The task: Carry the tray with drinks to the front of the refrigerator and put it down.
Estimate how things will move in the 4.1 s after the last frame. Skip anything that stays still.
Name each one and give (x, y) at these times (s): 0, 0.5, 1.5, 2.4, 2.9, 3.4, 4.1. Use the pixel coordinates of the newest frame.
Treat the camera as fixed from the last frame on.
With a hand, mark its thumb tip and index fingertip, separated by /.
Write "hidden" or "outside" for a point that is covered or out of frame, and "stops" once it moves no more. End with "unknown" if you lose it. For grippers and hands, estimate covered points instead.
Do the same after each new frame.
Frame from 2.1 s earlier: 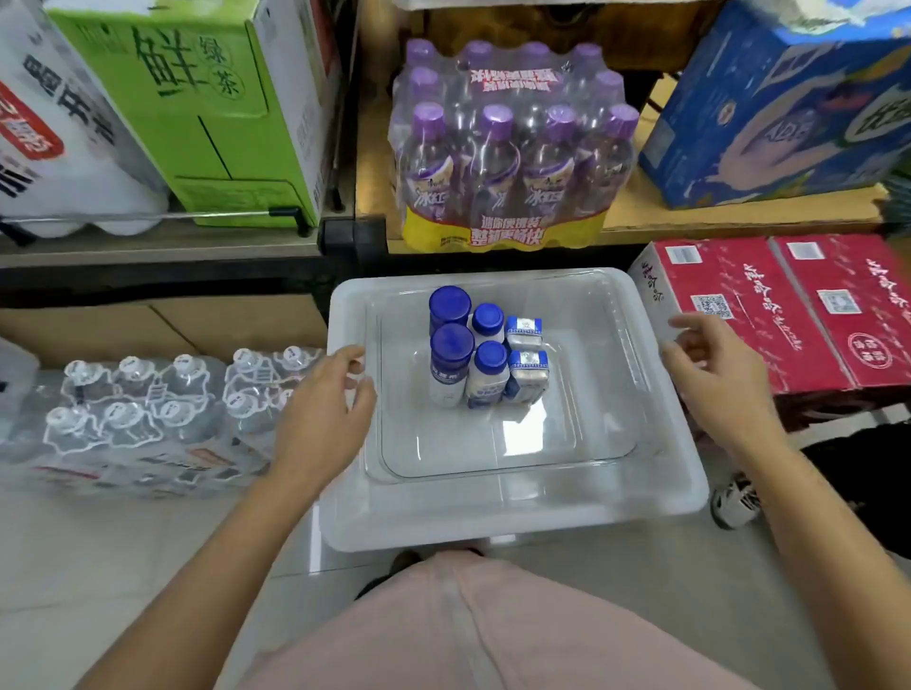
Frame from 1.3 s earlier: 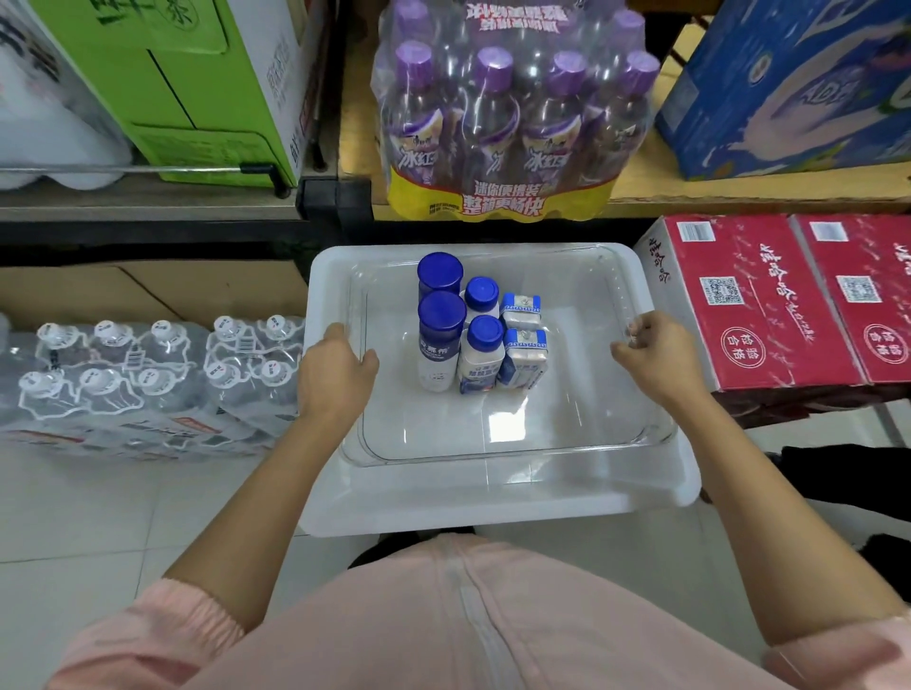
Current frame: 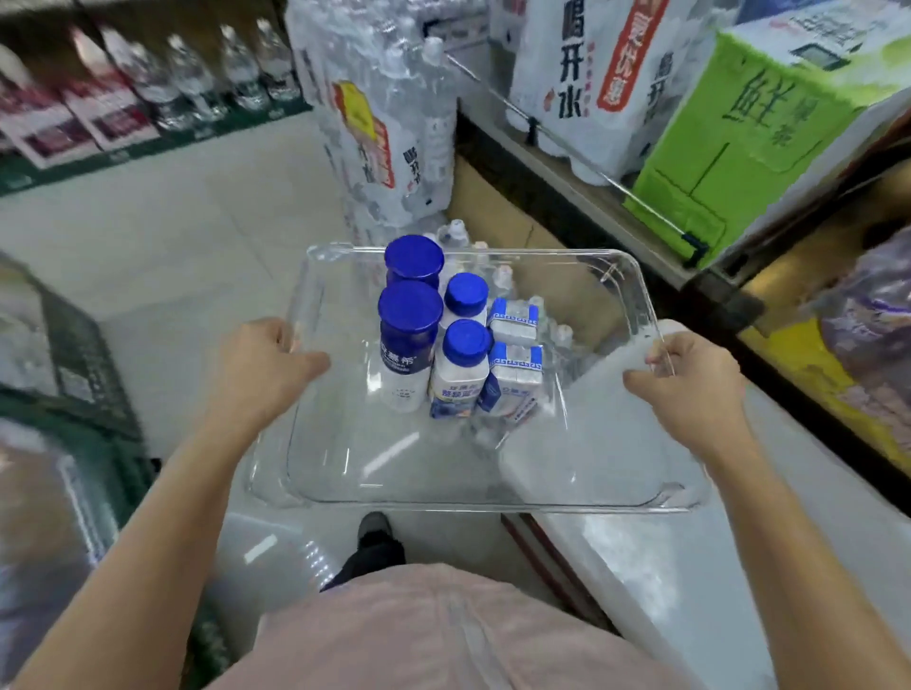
clear plastic tray: (477, 381) (250, 232) (82, 38) outside outside outside outside
tall blue and white bottle: (407, 346) (198, 231) (41, 53) outside outside outside outside
tall blue and white bottle: (414, 270) (172, 161) outside outside outside outside outside
small blue-capped bottle: (460, 368) (243, 229) (74, 43) outside outside outside outside
small blue-capped bottle: (465, 303) (224, 171) (39, 3) outside outside outside outside
small blue and white drink carton: (512, 378) (280, 216) (93, 22) outside outside outside outside
small blue and white drink carton: (514, 322) (259, 170) outside outside outside outside outside
left hand: (317, 353)/(282, 363) (104, 244)/(62, 249) outside outside outside outside outside
right hand: (621, 370)/(635, 363) (375, 197)/(385, 189) (148, 4)/outside outside outside outside outside

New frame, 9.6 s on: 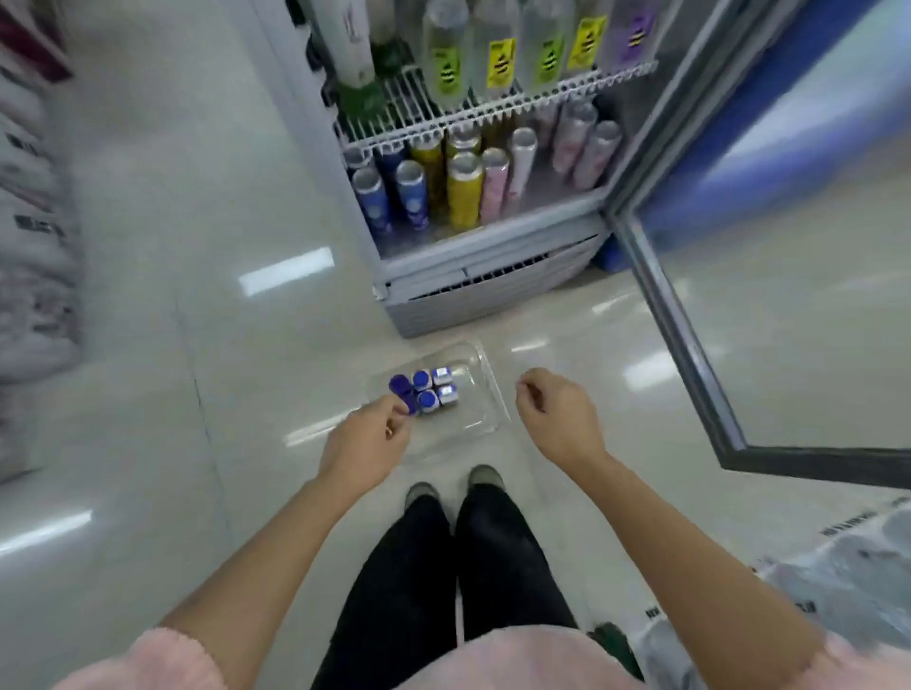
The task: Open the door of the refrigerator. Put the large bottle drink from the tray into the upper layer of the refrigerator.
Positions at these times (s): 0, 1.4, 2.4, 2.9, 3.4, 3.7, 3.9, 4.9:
tall blue and white bottle: (408, 403) (380, 403) hidden hidden hidden hidden hidden hidden
left hand: (406, 422)/(407, 416) (401, 414)/(384, 398) unknown
right hand: (519, 392)/(516, 398) (403, 386)/(394, 358) unknown

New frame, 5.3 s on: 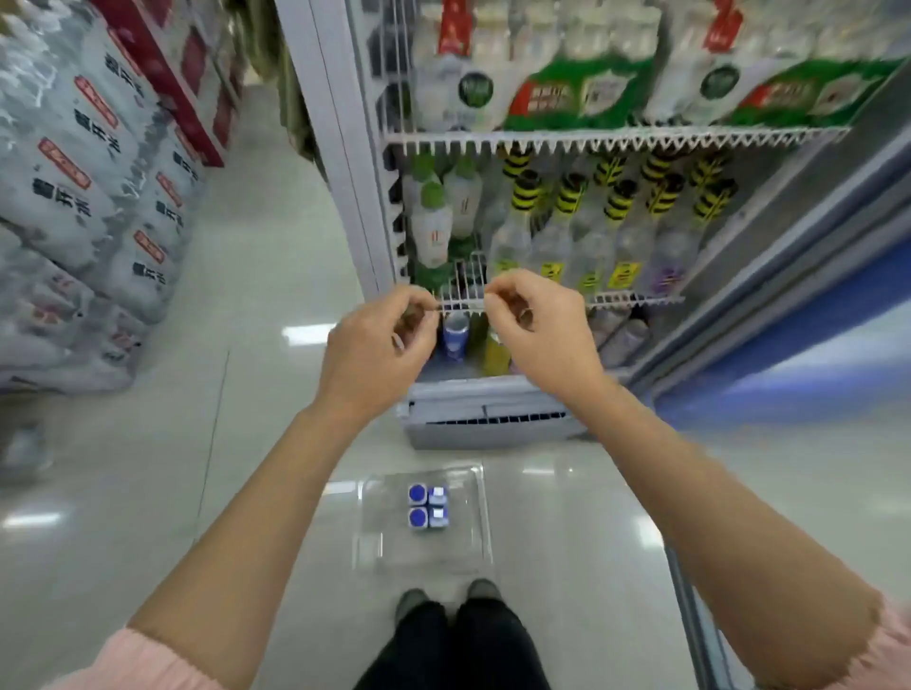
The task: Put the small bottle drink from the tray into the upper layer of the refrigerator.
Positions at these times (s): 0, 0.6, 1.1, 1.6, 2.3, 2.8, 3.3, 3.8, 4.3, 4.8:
small blue-capped bottle: (419, 518) (419, 518) (417, 522) (387, 525) (408, 375) outside outside outside outside outside
small blue-capped bottle: (417, 494) (417, 494) (417, 496) (411, 491) (474, 374) outside hidden outside outside outside
left hand: (431, 312)/(434, 305) (406, 561)/(399, 535) (426, 536)/(417, 515) (403, 536)/(388, 515) (441, 403)/(428, 346) outside outside outside outside outside
right hand: (492, 296)/(487, 296) (444, 517)/(439, 499) (420, 508)/(415, 488) (414, 507)/(409, 483) (478, 391)/(477, 348) outside unknown

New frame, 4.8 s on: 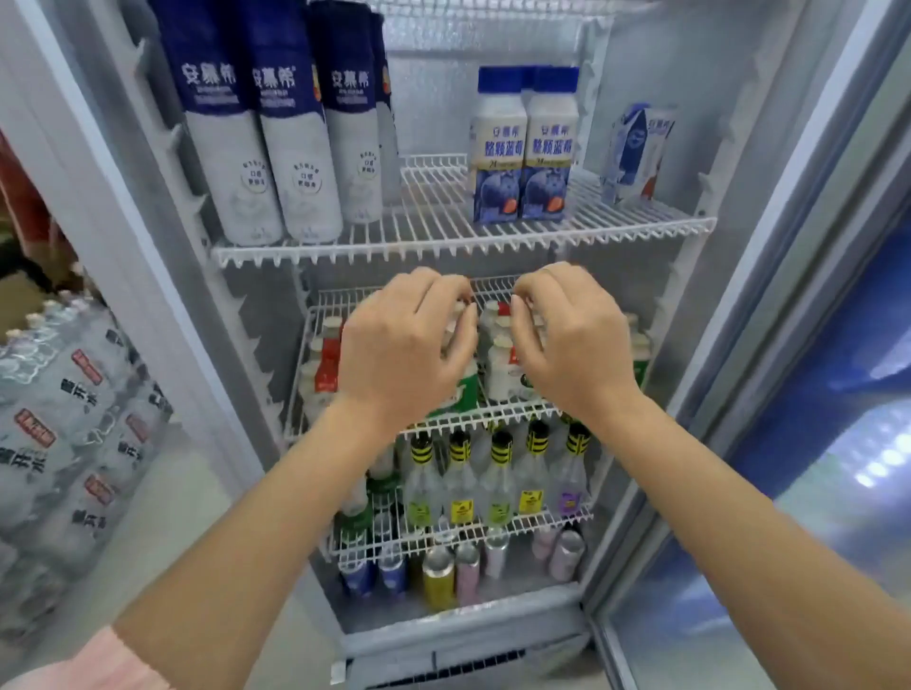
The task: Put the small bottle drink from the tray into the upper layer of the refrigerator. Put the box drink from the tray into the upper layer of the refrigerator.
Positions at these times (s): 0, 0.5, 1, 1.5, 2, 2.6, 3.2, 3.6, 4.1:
small blue and white drink carton: outside outside outside outside outside (310, 645) (562, 269) (663, 130) (636, 163)
small blue and white drink carton: outside outside outside outside outside (371, 640) (691, 264) (728, 142) (698, 155)
left hand: (465, 296)/(465, 293) outside outside outside outside (350, 658)/(354, 592) (590, 291)/(564, 231) (684, 144)/(639, 125) (637, 193)/(592, 171)
right hand: (525, 287)/(523, 292) outside outside outside outside (386, 644)/(387, 597) (645, 285)/(657, 226) (686, 161)/(711, 119) (659, 178)/(671, 151)

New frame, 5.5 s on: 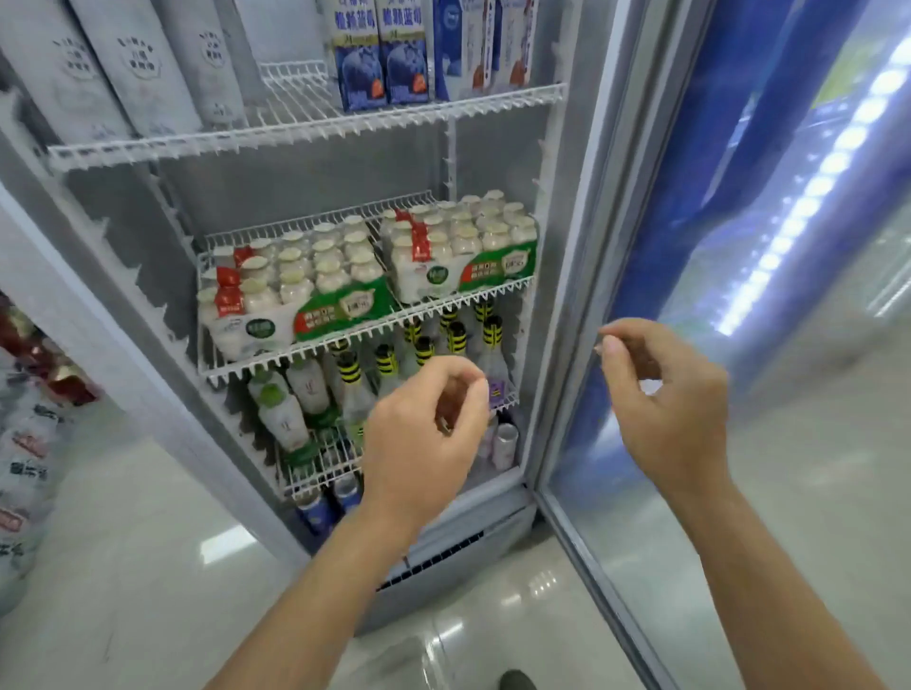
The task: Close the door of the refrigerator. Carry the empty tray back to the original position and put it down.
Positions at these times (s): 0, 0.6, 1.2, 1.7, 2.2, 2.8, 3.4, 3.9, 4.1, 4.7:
clear plastic tray: (399, 669) (399, 669) (399, 669) (399, 669) (399, 669) (399, 669) (399, 669) (399, 669) outside outside
gray-framed glass refrigerator door: (754, 341) (754, 341) (730, 318) (538, 349) (470, 263) (463, 230) (418, 476) stops

